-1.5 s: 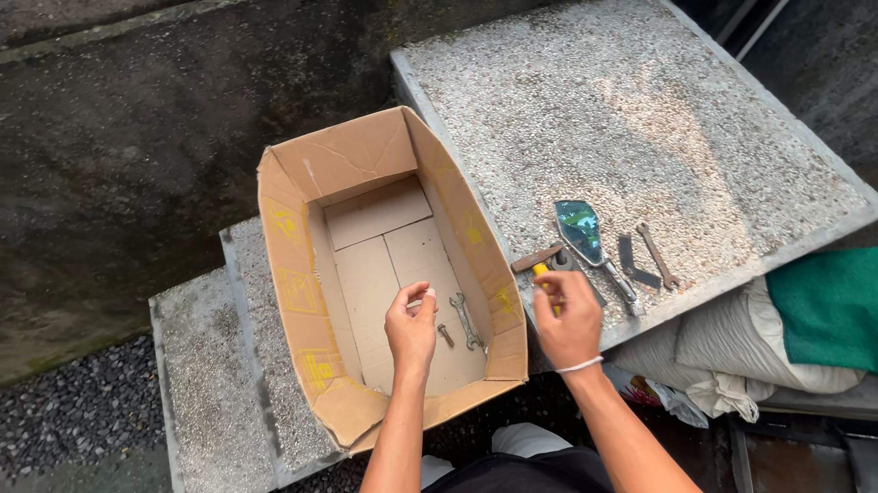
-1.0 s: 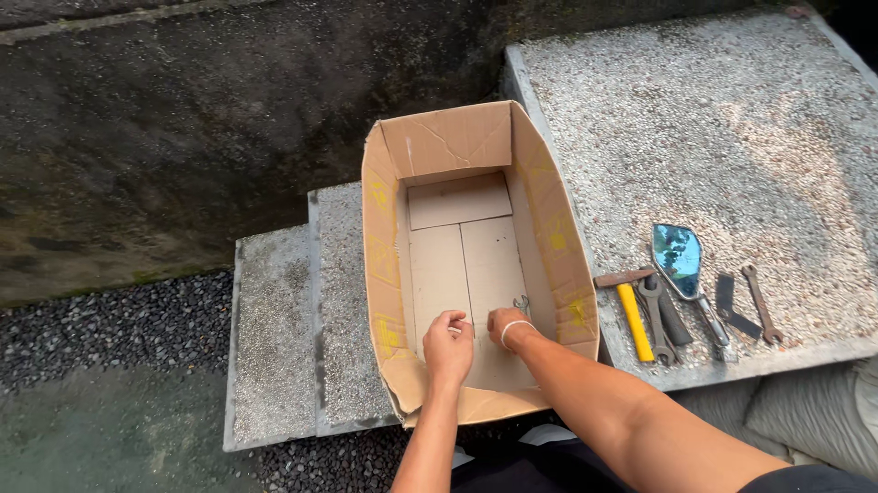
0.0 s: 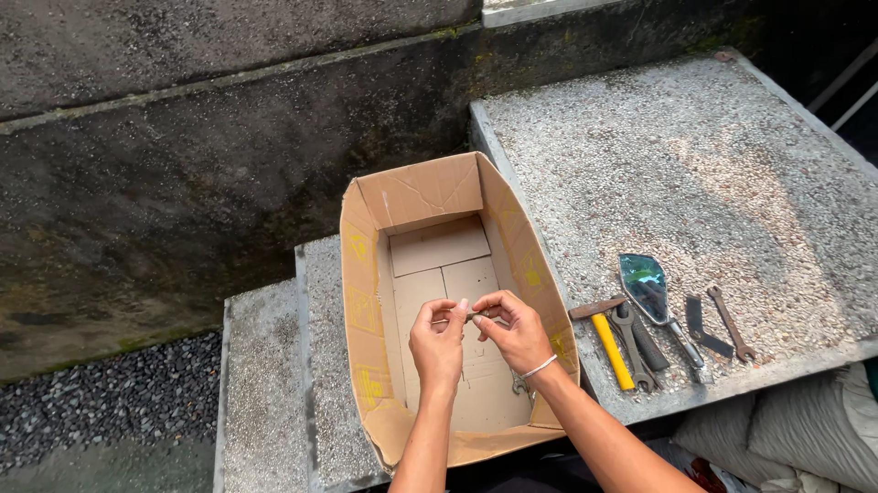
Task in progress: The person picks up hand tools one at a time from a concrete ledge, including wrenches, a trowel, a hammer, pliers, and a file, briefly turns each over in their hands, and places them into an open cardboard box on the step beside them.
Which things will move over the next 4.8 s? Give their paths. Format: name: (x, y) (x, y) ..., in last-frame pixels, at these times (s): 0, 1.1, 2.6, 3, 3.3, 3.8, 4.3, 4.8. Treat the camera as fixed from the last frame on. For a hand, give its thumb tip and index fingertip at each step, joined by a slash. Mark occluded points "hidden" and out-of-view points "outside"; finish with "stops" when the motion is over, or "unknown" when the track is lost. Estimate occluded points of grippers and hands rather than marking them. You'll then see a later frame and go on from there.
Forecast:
small rusty bolt: (473, 315) (494, 326) (658, 371) hidden hidden hidden hidden hidden
silver open-ended wrench: (520, 383) (520, 383) (520, 383) (520, 383) (520, 383) (520, 383) (459, 330) (416, 339)
left hand: (464, 305)/(456, 308) (480, 323)/(481, 318) (624, 339)/(619, 313) (579, 334)/(576, 319) (495, 344)/(492, 333) (442, 385)/(437, 373) (432, 382)/(429, 372) (435, 366)/(454, 365)
right hand: (477, 321)/(478, 308) (511, 333)/(510, 329) (647, 362)/(644, 354) (649, 361)/(656, 356) (615, 334)/(620, 319) (482, 355)/(489, 358) (488, 347)/(483, 341) (453, 336)/(460, 300)

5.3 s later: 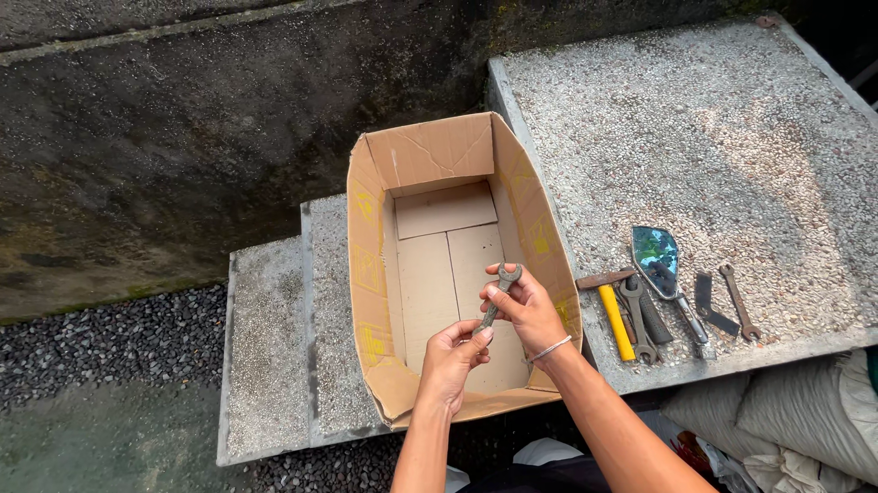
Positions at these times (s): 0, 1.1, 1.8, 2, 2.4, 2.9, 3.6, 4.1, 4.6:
silver open-ended wrench: (495, 301) (480, 318) (551, 338) (578, 321) (675, 318) (804, 318) (767, 300) stops
trowel-shaped side mirror with metal stem: (663, 275) (663, 275) (663, 275) (663, 275) (663, 275) (663, 275) (663, 275) (668, 274) (652, 245)
left hand: (490, 331)/(490, 325) (458, 290)/(471, 297) (562, 350)/(575, 337) (585, 360)/(595, 336) (673, 306)/(677, 270) (726, 333)/(719, 311) (688, 309)/(680, 300) (687, 305)/(682, 302) (655, 300)/(652, 292)
right hand: (488, 293)/(490, 272) (506, 338)/(498, 334) (563, 307)/(550, 300) (601, 294)/(590, 279) (735, 322)/(721, 310) (859, 336)/(862, 334) (823, 295)/(838, 292) (724, 312)/(738, 301) (682, 295)/(673, 285)

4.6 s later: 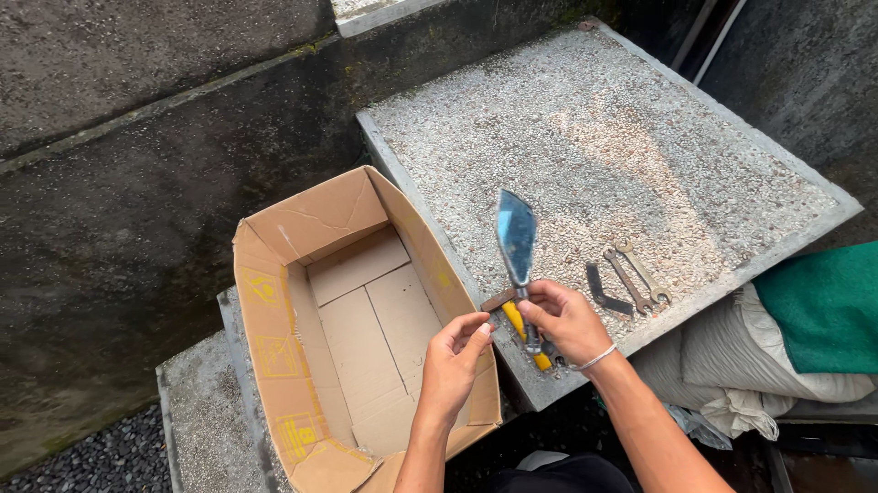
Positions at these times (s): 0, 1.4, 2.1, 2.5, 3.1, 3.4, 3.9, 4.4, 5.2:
trowel-shaped side mirror with metal stem: (517, 255) (403, 314) (392, 335) (387, 346) (365, 395) (379, 323) (399, 339) (409, 345) (409, 345)
left hand: (487, 326)/(491, 316) (396, 406)/(400, 384) (386, 425)/(391, 412) (391, 419)/(399, 397) (391, 418)/(395, 399) (354, 421)/(345, 402) (309, 450)/(310, 437) (340, 427)/(340, 416) (438, 388)/(441, 377)
right hand: (523, 308)/(518, 299) (395, 383)/(396, 375) (370, 407)/(363, 390) (381, 407)/(369, 395) (372, 427)/(377, 405) (370, 366)/(369, 375) (396, 357)/(406, 361) (388, 358)/(408, 349) (487, 341)/(502, 325)

